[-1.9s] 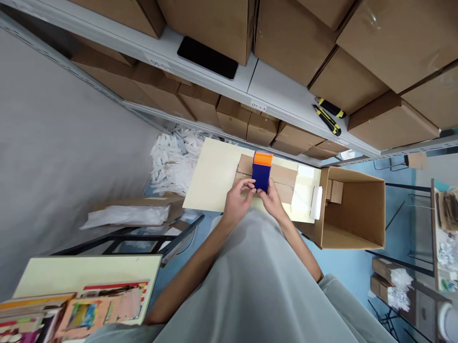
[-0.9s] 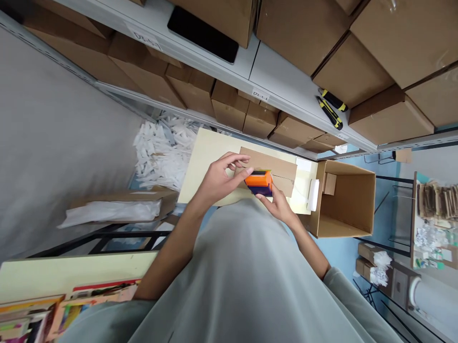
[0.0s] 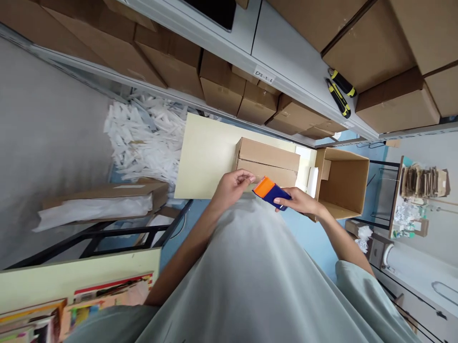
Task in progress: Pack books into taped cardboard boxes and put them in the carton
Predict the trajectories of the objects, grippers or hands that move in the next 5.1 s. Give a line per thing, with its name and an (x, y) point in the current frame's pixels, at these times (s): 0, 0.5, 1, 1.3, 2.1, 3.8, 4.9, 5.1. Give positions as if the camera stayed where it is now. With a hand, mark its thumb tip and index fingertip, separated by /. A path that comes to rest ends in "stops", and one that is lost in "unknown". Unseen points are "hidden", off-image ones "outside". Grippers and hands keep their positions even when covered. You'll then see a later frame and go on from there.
orange and blue tape dispenser: (272, 193) (284, 171) (278, 166) (277, 165) (283, 169) (301, 178) (298, 63) (300, 63)
brown cardboard box with white label: (267, 165) (267, 165) (267, 165) (267, 165) (267, 165) (253, 165) (291, 171) (291, 171)
left hand: (255, 174)/(251, 177) (228, 158)/(226, 159) (226, 157)/(226, 158) (237, 157)/(234, 157) (237, 157)/(232, 155) (230, 158)/(225, 155) (307, 115)/(315, 102) (284, 130)/(285, 118)
right hand: (273, 201)/(275, 203) (284, 179)/(292, 181) (277, 171)/(288, 176) (276, 170)/(288, 176) (279, 174)/(285, 178) (298, 181)/(296, 182) (309, 78)/(305, 67) (310, 90)/(312, 69)

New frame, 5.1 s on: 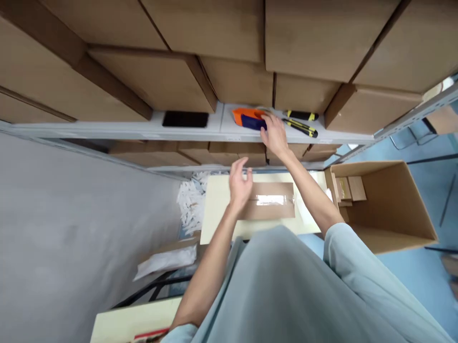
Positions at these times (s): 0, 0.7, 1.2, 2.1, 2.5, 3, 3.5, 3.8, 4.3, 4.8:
brown cardboard box with white label: (267, 201) (265, 198) (265, 200) (264, 198) (265, 197) (255, 194) (258, 204) (257, 204) (249, 198) (244, 195)
left hand: (249, 169)/(249, 159) (262, 200)/(234, 196) (238, 200)/(237, 198) (244, 201)/(234, 194) (247, 203)/(241, 195) (233, 214)/(230, 204) (232, 225)/(231, 220) (224, 222)/(229, 217) (219, 208)/(220, 202) (246, 169)/(249, 161)
right hand: (263, 131)/(261, 117) (275, 197)/(294, 191) unknown

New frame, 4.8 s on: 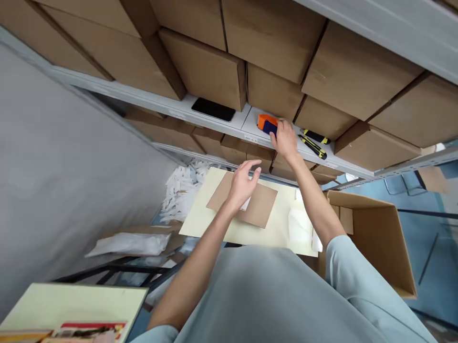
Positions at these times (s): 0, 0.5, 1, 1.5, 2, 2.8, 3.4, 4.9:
orange and blue tape dispenser: (270, 125) (265, 173) (268, 221) (269, 239) (270, 251) (289, 238) (289, 229) (267, 238)
brown cardboard box with white label: (243, 199) (243, 199) (243, 199) (243, 199) (243, 199) (243, 199) (243, 199) (230, 196)
left hand: (257, 169)/(261, 164) (261, 207)/(261, 199) (265, 242)/(263, 237) (258, 244)/(252, 229) (264, 243)/(262, 243) (244, 236)/(243, 238) (252, 221)/(249, 223) (239, 218)/(222, 212)
right hand: (272, 135)/(276, 125) (267, 183)/(265, 177) (267, 237)/(266, 229) (267, 257)/(265, 243) unknown

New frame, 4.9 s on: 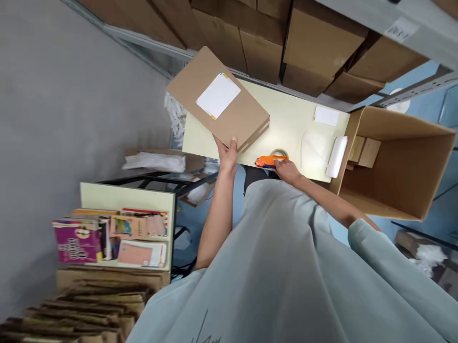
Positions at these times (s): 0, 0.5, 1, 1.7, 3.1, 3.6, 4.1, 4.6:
orange and blue tape dispenser: (272, 160) (301, 144) (283, 146) (280, 156) (261, 160) (261, 162) (249, 168) (302, 132)
brown cardboard box with white label: (218, 99) (218, 104) (218, 108) (221, 112) (223, 125) (215, 127) (220, 134) (224, 133)
right hand: (273, 169)/(276, 164) (302, 153)/(305, 149) (289, 152)/(286, 148) (285, 165)/(281, 156) (270, 164)/(266, 162) (269, 166)/(263, 163) (259, 172)/(249, 169) (308, 139)/(305, 137)

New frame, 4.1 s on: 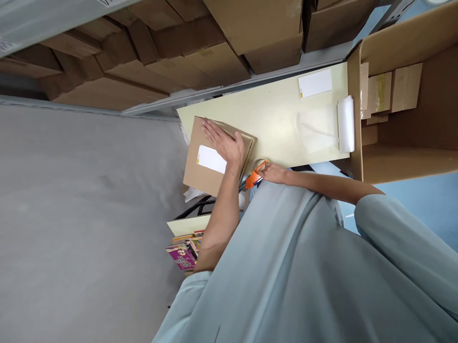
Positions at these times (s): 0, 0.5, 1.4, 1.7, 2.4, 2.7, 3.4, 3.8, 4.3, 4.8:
orange and blue tape dispenser: (257, 174) (294, 114) (273, 148) (278, 158) (271, 126) (252, 102) outside hidden hidden hidden
brown cardboard box with white label: (217, 158) (218, 157) (217, 160) (218, 154) (218, 152) (207, 156) (194, 166) (210, 147) (218, 145) (217, 149)
left hand: (236, 134)/(208, 119) (244, 138)/(219, 118) (249, 138)/(246, 129) (254, 151)/(257, 146) (261, 151)/(262, 149) (253, 145)/(255, 137) (186, 47)/outside (245, 147)/(243, 136) (248, 147)/(243, 137) (250, 146)/(245, 136)
right hand: (267, 175)/(258, 175) (303, 119)/(300, 117) (281, 152)/(277, 149) (290, 157)/(283, 154) (276, 132)/(273, 126) (254, 113)/(260, 105) outside (259, 103)/(257, 87) (261, 153)/(255, 146) (254, 134)/(248, 136)

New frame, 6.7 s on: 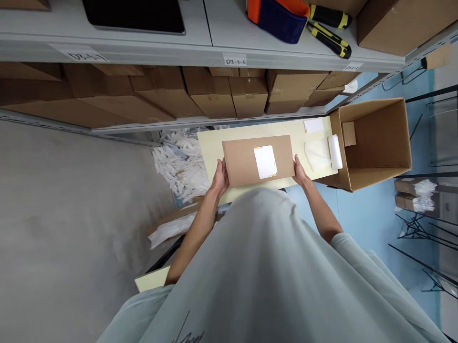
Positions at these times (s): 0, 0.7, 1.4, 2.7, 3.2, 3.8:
brown cardboard box with white label: (259, 161) (255, 157) (263, 148) stops
right hand: (295, 153)/(280, 156) (299, 143)/(287, 144) (304, 133)/(299, 128) (322, 118)/(315, 119) (335, 118)/(333, 115) (333, 122)/(328, 126)

